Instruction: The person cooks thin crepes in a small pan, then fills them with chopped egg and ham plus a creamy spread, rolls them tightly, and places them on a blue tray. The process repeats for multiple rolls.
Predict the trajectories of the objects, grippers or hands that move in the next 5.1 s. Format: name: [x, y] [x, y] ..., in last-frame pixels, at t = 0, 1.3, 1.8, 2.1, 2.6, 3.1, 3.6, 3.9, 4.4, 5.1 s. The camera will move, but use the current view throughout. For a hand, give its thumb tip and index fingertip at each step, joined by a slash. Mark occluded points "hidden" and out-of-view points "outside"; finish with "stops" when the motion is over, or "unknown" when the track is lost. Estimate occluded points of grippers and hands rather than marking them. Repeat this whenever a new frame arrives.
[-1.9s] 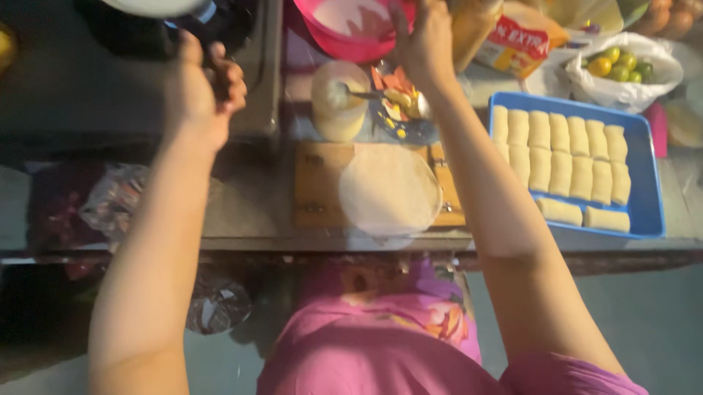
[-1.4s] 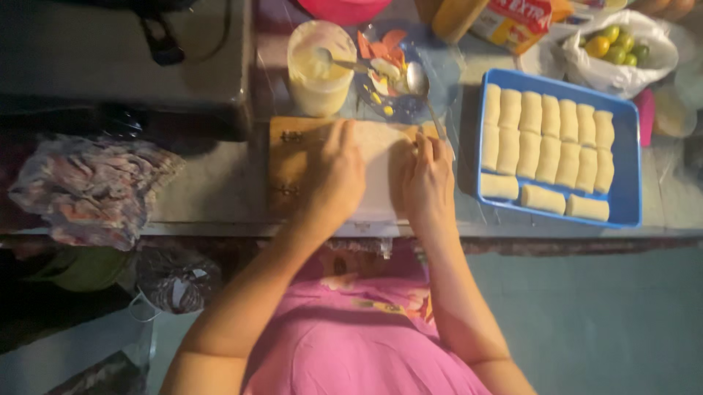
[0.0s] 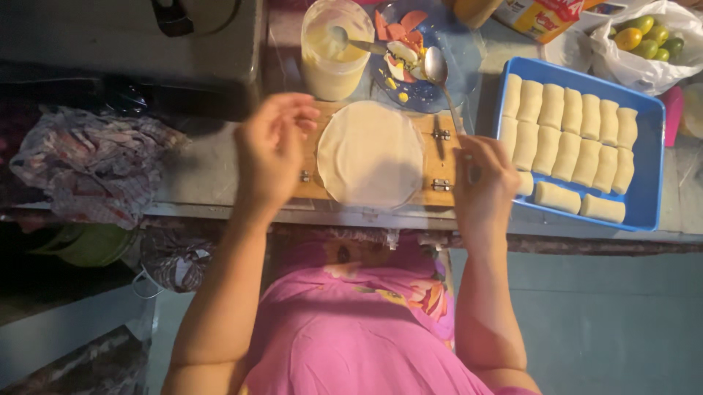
large metal spoon: [445, 90] [450, 88] [445, 90] [454, 105] [416, 164] [455, 157] [438, 156] [456, 122] [471, 93] [440, 79]
egg wedge with ham: hidden [405, 73] [406, 72] [413, 85] [377, 165] [378, 169] [387, 161] [389, 165] stops
left hand: [294, 118]/[310, 98] [232, 121]/[281, 114] [293, 199]/[313, 192] [305, 200]/[315, 184] [366, 183]/[373, 155] [376, 178]/[383, 159] [388, 168]/[387, 156] [390, 163]/[388, 160] [378, 164]/[377, 150] [377, 166]/[379, 159]
right hand: [455, 153]/[459, 137] [498, 79]/[498, 75] [485, 96]/[478, 97] [500, 114]/[494, 112] [468, 157]/[461, 153] [516, 162]/[515, 149] [492, 163]/[486, 156] [514, 139]/[509, 130] [532, 89]/[528, 80] [481, 91]/[476, 85]

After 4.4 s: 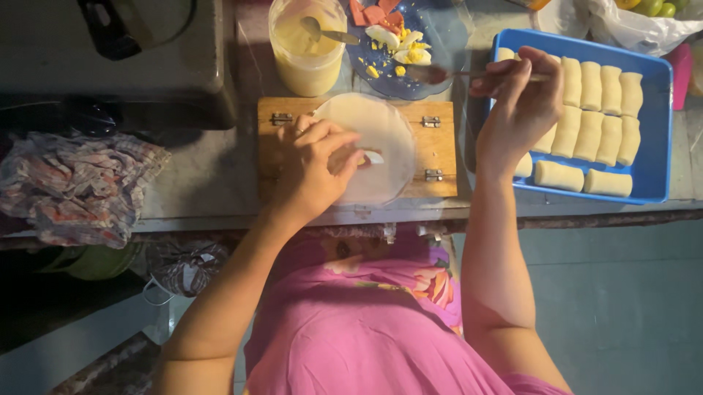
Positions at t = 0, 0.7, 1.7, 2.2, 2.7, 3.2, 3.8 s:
large metal spoon: [453, 74] [421, 59] [389, 193] [468, 123] [427, 52] stops
small metal spoon: [330, 34] [330, 34] [330, 34] [330, 34] [330, 34] [330, 34] [343, 50]
small piece of egg with yolk: hidden hidden [363, 169] [366, 167] [351, 161] stops
left hand: [361, 158]/[358, 144] [360, 160]/[362, 152] [345, 173]/[359, 158] [360, 171]/[357, 162] [360, 174]/[361, 152] [337, 118]/[281, 67] [340, 72]/[259, 10]
right hand: [523, 61]/[519, 51] [468, 66]/[464, 59] [418, 227]/[426, 212] [496, 167]/[495, 158] [407, 152]/[393, 138] [380, 75]/[392, 47] [395, 34]/[376, 37]

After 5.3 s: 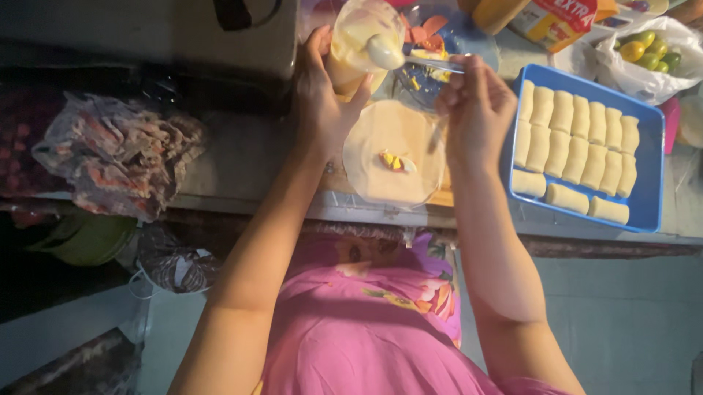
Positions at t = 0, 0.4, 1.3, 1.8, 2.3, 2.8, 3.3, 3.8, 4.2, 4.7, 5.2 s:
thin round crepe: [393, 153] [393, 153] [393, 153] [393, 153] [393, 153] [393, 153] [393, 153] [391, 145] [392, 142] [390, 120] [391, 118]
small metal spoon: [412, 59] [421, 170] [425, 181] [413, 182] [429, 187] [410, 113] [385, 13] stops
plastic jar of creamy spread: [361, 48] [374, 56] stops
left hand: [371, 76]/[326, 24] [343, 90]/[348, 74] [383, 138]/[399, 126] [385, 130]/[397, 121] [384, 133]/[394, 122] [372, 152]/[380, 143] [356, 199]/[369, 192] [339, 198]/[358, 188] [364, 182]/[366, 174] [362, 123]/[383, 125] [363, 143]/[377, 113]
right hand: [479, 57]/[456, 63] [475, 188]/[460, 184] [477, 209]/[465, 203] [454, 210]/[446, 199] [474, 217]/[466, 213] [495, 5]/[479, 9] [413, 187]/[422, 168] [412, 209]/[416, 202] [417, 185]/[419, 182] [414, 146]/[400, 127] [438, 159]/[434, 126]

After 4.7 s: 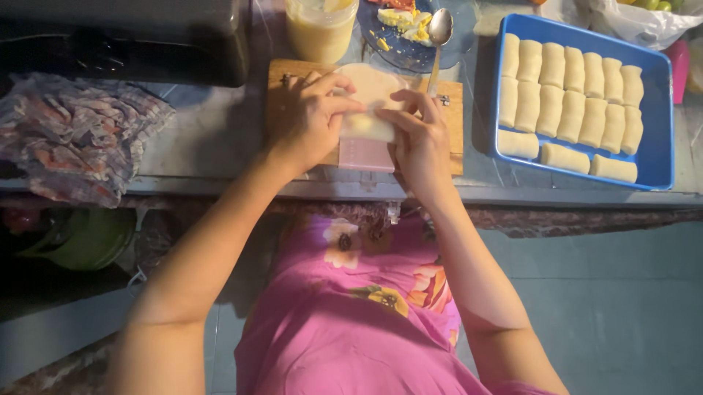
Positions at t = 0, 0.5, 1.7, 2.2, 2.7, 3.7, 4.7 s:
left hand: [341, 110]/[362, 110] [341, 130]/[353, 97] [353, 168]/[328, 129] [360, 164]/[334, 121] [384, 179]/[368, 130] [400, 115]/[433, 112] [404, 110]/[411, 107]
right hand: [397, 130]/[379, 111] [422, 140]/[414, 106] [318, 103]/[307, 91] [357, 86]/[352, 84] [369, 94]/[358, 62] [465, 84]/[455, 67] [440, 162]/[444, 150]

